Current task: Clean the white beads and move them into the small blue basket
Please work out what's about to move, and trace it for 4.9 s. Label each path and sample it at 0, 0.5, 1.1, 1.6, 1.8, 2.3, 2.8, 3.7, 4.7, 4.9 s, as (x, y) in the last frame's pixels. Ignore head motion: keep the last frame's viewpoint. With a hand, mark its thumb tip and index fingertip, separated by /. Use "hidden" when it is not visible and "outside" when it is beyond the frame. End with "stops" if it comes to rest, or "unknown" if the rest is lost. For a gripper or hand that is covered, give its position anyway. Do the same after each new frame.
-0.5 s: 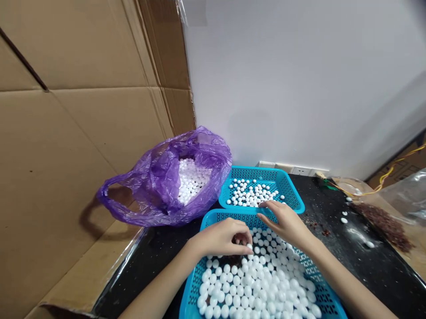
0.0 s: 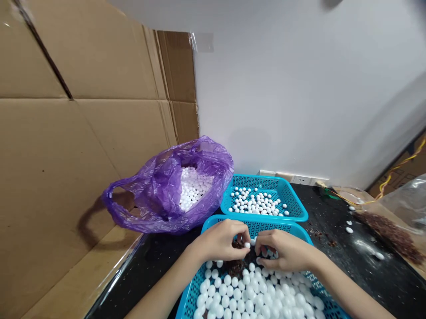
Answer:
white bead: hidden (260, 257) (268, 259) (273, 261) (274, 263) (269, 258) (268, 252) (269, 247) (268, 255) (268, 254)
white bead: (247, 245) (247, 251) (250, 257) hidden hidden hidden hidden hidden hidden hidden
left hand: (247, 250)/(248, 247) (246, 254)/(250, 251) (249, 263)/(254, 261) (263, 269)/(264, 260) (263, 267)/(265, 263) (262, 264)/(264, 262) (260, 257)/(262, 260) (258, 252)/(259, 255) (262, 253)/(261, 251) (263, 250)/(264, 249)
right hand: (263, 263)/(259, 260) (263, 263)/(261, 256) (272, 267)/(268, 257) (278, 270)/(273, 260) (279, 271)/(274, 263) (273, 261)/(270, 256) (272, 255)/(269, 250) (272, 252)/(271, 244) (272, 264)/(270, 252) (272, 262)/(271, 250)

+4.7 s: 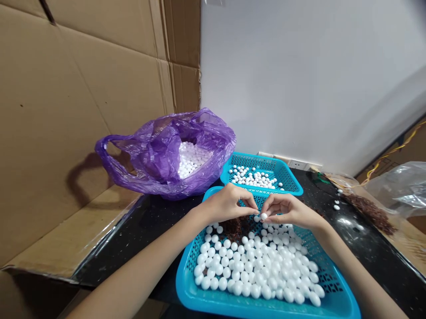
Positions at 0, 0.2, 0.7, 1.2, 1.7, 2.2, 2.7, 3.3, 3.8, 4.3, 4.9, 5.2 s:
white bead: (264, 216) (263, 215) (264, 215) (265, 214) (265, 212) stops
left hand: (258, 214)/(256, 213) (259, 210)/(260, 211) (262, 211)/(263, 210) (263, 211)/(264, 211) (263, 211)/(263, 211) (263, 209)/(263, 210) (263, 206)/(262, 207) (263, 207)/(263, 208) (262, 208)/(262, 209) (263, 206)/(262, 207) (264, 213)/(261, 207) (262, 213)/(260, 210)
right hand: (267, 223)/(265, 215) (268, 221)/(266, 212) (269, 222)/(271, 212) (269, 223)/(272, 211) (269, 220)/(275, 210) (268, 218)/(275, 210) (269, 218)/(276, 210) (268, 217)/(273, 205) (268, 217)/(273, 205) (268, 214)/(270, 204) (270, 210)/(266, 205) (269, 213)/(265, 207)

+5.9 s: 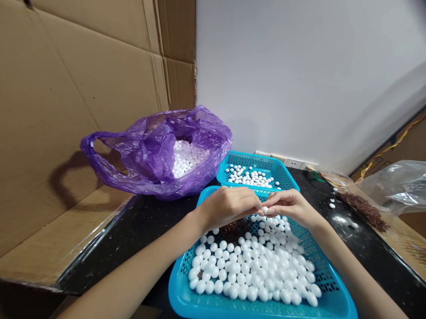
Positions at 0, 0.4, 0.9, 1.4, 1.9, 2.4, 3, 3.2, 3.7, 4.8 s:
white bead: (265, 210) (270, 182) hidden hidden hidden hidden hidden hidden hidden hidden
white bead: hidden hidden hidden hidden (257, 225) (256, 222) (258, 215) stops
left hand: (260, 210)/(259, 212) (251, 206)/(247, 205) (238, 218)/(238, 222) (235, 227)/(238, 226) (235, 226)/(239, 226) (238, 221)/(240, 224) (237, 217)/(245, 220) (241, 216)/(248, 221) (245, 218)/(249, 221) (249, 217)/(249, 218)
right hand: (267, 214)/(263, 209) (271, 186)/(271, 182) (267, 191)/(265, 191) (258, 226)/(250, 222) (260, 231)/(256, 225) (259, 227)/(257, 222) (260, 220)/(260, 214) (260, 218)/(255, 214) stops

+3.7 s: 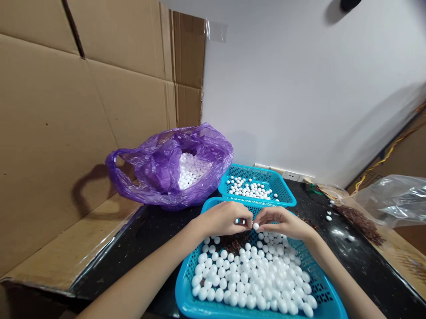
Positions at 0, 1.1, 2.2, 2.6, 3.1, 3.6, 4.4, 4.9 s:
white bead: (256, 226) (256, 225) (258, 214) (258, 215) (256, 218) (249, 209) (244, 198) (247, 197)
left hand: (246, 228)/(249, 231) (250, 227)/(250, 228) (252, 221)/(250, 217) (252, 221)/(253, 219) (251, 221)/(252, 221) (243, 210)/(244, 214) (241, 203)/(245, 205) (243, 202)/(245, 202)
right hand: (260, 230)/(254, 227) (260, 228)/(255, 225) (262, 214)/(257, 217) (263, 216)/(255, 216) (261, 222)/(253, 215) (252, 216)/(250, 201) (245, 204)/(238, 195) (248, 204)/(242, 196)

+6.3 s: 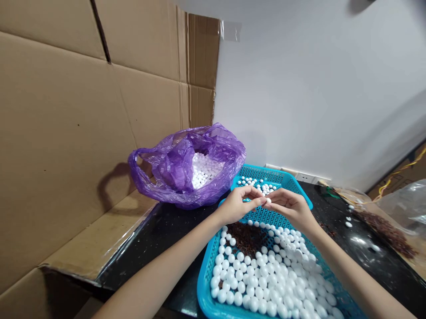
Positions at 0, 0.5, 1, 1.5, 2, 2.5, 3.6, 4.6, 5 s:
white bead: (268, 201) (269, 200) (269, 200) (267, 199) (262, 197) (261, 190) (256, 182) (261, 192) (263, 199)
left hand: (265, 200)/(265, 201) (266, 196)/(265, 200) (265, 194)/(265, 198) (269, 202)/(267, 204) (267, 197)/(265, 198) (265, 193)/(263, 193) (259, 184)/(259, 181) (264, 193)/(263, 192) (267, 203)/(265, 198)
right hand: (267, 206)/(267, 201) (269, 205)/(269, 200) (269, 205)/(267, 199) (267, 204)/(262, 198) (266, 201)/(267, 200) (271, 187)/(271, 190) (301, 193)/(297, 195) (265, 237)/(262, 240) (273, 213)/(274, 213)

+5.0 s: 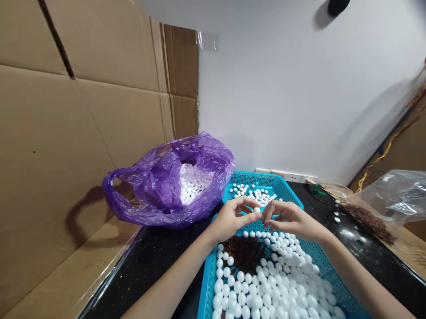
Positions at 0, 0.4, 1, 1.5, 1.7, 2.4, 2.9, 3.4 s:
white bead: (257, 211) (260, 212) (263, 219) (264, 224) (264, 224) (264, 226) (264, 227) (264, 217)
left hand: (262, 215)/(259, 209) (263, 218)/(260, 211) (266, 229)/(262, 217) (268, 234)/(263, 222) (267, 234)/(263, 222) (270, 235)/(262, 225) (269, 237)/(264, 214) (266, 222)/(261, 204)
right hand: (268, 225)/(270, 225) (269, 217)/(269, 213) (273, 222)/(274, 221) (271, 228)/(271, 226) (271, 227)/(271, 226) (269, 225)/(270, 221) (266, 226)/(269, 222) (271, 204)/(267, 210)

